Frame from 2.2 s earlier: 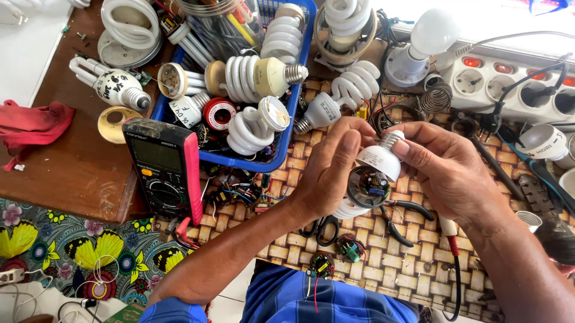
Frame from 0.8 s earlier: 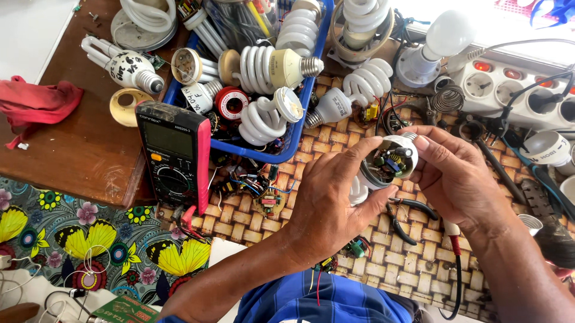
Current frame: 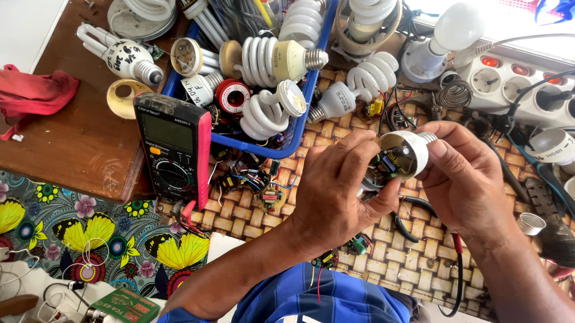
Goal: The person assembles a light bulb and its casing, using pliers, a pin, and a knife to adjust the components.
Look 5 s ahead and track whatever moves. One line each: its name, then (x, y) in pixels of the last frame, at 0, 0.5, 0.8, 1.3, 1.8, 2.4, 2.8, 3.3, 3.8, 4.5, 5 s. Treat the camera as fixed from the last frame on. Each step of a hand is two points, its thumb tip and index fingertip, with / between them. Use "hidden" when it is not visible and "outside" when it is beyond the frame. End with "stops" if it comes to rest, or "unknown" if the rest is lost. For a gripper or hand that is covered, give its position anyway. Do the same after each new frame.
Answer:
white spiral light bulb with screw-base casing: (395, 160) (394, 160) (389, 161) (381, 162) (380, 160) (386, 158) (387, 165) (403, 175) (409, 183) (416, 183) (410, 184)
left hand: (398, 177)/(379, 147) (392, 174)/(375, 145) (392, 174)/(372, 146) (388, 189)/(371, 145) (388, 185)/(372, 141) (365, 177)/(372, 134) (371, 174)/(387, 131) (388, 145)/(408, 130) (427, 171)/(426, 131) (436, 164)/(437, 123) (440, 167)/(437, 122)
right hand: (436, 146)/(422, 133) (423, 153)/(429, 132) (417, 160)/(426, 137) (404, 163)/(414, 139) (397, 165)/(414, 134) (373, 177)/(387, 144) (390, 176)/(402, 139) (445, 161)/(434, 121) (455, 166)/(437, 125) (474, 147)/(447, 121) (469, 147)/(443, 121)

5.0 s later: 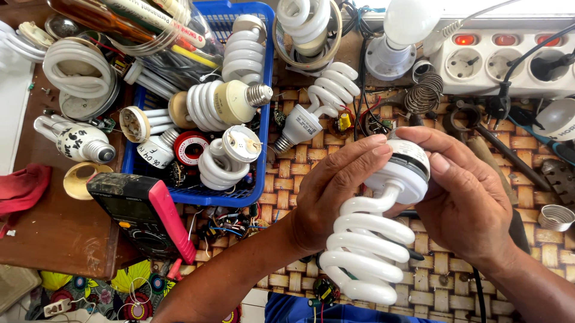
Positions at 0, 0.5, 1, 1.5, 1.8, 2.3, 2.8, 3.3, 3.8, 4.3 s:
white spiral light bulb with screw-base casing: (377, 219) (379, 220) (379, 220) (380, 224) (381, 224) (375, 220) (373, 219) (373, 218) (367, 208) (364, 221)
left hand: (405, 196)/(382, 152) (403, 197)/(383, 152) (402, 198)/(383, 153) (402, 202)/(383, 156) (403, 202)/(383, 155) (404, 198)/(382, 154) (366, 191)/(380, 152) (404, 196)/(380, 153) (418, 201)/(376, 143) (428, 225)/(375, 152)
right hand: (439, 162)/(407, 132) (441, 159)/(408, 135) (439, 159)/(407, 137) (440, 158)/(405, 138) (442, 156)/(406, 139) (443, 162)/(401, 121) (431, 173)/(397, 122) (435, 172)/(400, 129) (435, 154)/(393, 130) (436, 147)/(402, 135)

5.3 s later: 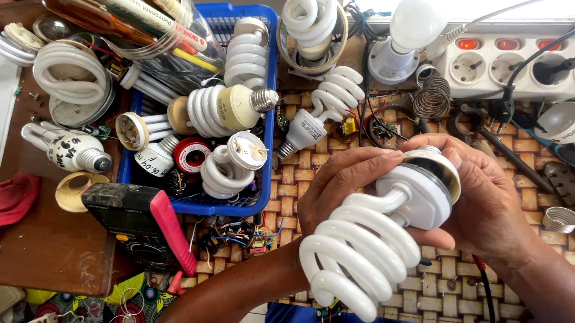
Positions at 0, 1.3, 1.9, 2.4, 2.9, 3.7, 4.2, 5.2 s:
white spiral light bulb with screw-base casing: (376, 231) (373, 224) (378, 226) (374, 223) (383, 227) (386, 230) (387, 233) (382, 231)
left hand: (451, 245)/(390, 160) (441, 222)/(387, 148) (438, 225)/(380, 159) (435, 223)/(381, 162) (426, 223)/(386, 171) (423, 229)/(385, 181) (414, 232)/(386, 188) (381, 219)/(376, 186)
right hand: (451, 153)/(413, 150) (452, 157)/(436, 141) (447, 163)/(437, 140) (441, 169)/(436, 148) (436, 168)/(427, 152) (431, 176)/(433, 167) (432, 178)/(436, 170) (434, 179)/(422, 170)

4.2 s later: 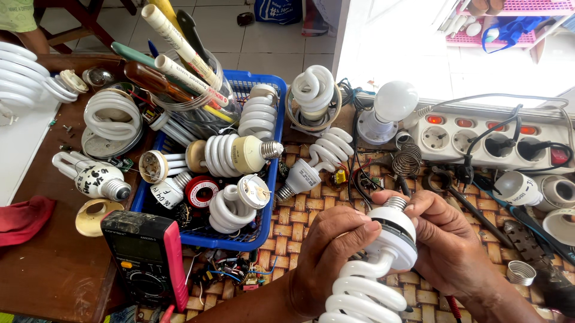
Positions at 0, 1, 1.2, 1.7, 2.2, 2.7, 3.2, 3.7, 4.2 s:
left hand: (394, 265)/(372, 227) (368, 252)/(365, 224) (366, 250)/(365, 223) (368, 254)/(370, 230) (363, 251)/(367, 229) (365, 253)/(369, 226) stops
right hand: (411, 224)/(413, 217) (411, 224)/(402, 216) (415, 232)/(397, 204) (418, 235)/(396, 208) (417, 231)/(395, 202) (417, 236)/(397, 208) (410, 252)/(397, 205) (406, 252)/(404, 207) (405, 258)/(414, 218)

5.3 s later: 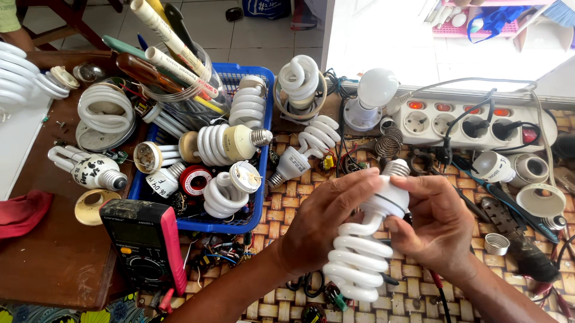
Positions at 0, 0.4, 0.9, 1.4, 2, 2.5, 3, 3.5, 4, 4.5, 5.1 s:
white spiral light bulb with screw-base casing: (368, 233) (384, 240) (372, 237) (366, 236) (359, 238) (372, 224) (363, 210) (360, 217) (335, 205) (383, 221) (376, 211)
knife with wooden handle: (452, 220) (452, 220) (452, 220) (452, 220) (452, 220) (452, 220) (452, 220) (452, 220) (452, 220) (464, 235) outside
left hand: (370, 214)/(375, 182) (371, 222)/(374, 172) (367, 213)/(369, 176) (366, 213)/(378, 176) (358, 216)/(371, 182) (353, 212)/(374, 178) (362, 212)/(366, 167) (357, 213)/(361, 170) (338, 180)/(346, 166) (393, 201)/(397, 181) (374, 194)/(382, 172)
right hand: (391, 223)/(400, 184) (407, 221)/(402, 182) (395, 221)/(397, 182) (384, 233)/(392, 183) (377, 238)/(394, 189) (379, 224)/(390, 183) (380, 211)/(370, 190) (393, 231)/(381, 182) (457, 169)/(456, 163) (450, 219)/(455, 207) outside

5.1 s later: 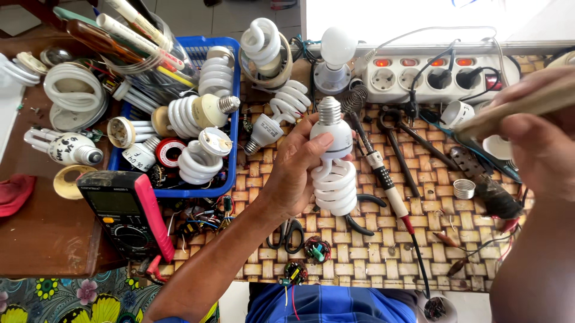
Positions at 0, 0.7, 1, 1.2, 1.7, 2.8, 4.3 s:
white spiral light bulb with screw-base casing: (332, 158) (306, 144) (308, 149) (309, 152) (314, 157) (314, 157) (318, 172)
knife with wooden handle: (512, 108) (365, 145) (345, 154) (355, 141) (337, 145) (320, 152) (344, 205)
left hand: (327, 139)/(338, 121) (298, 122)/(301, 104) (291, 136)/(309, 110) (294, 141)/(311, 116) (339, 157)/(317, 115) (343, 163)/(319, 121) (310, 131)/(341, 125)
right hand: (510, 120)/(512, 92) (365, 160)/(365, 134) (365, 169)/(359, 151) (364, 162)/(365, 135) (354, 163)/(347, 132) (342, 171)/(333, 150) (353, 210)/(350, 206)

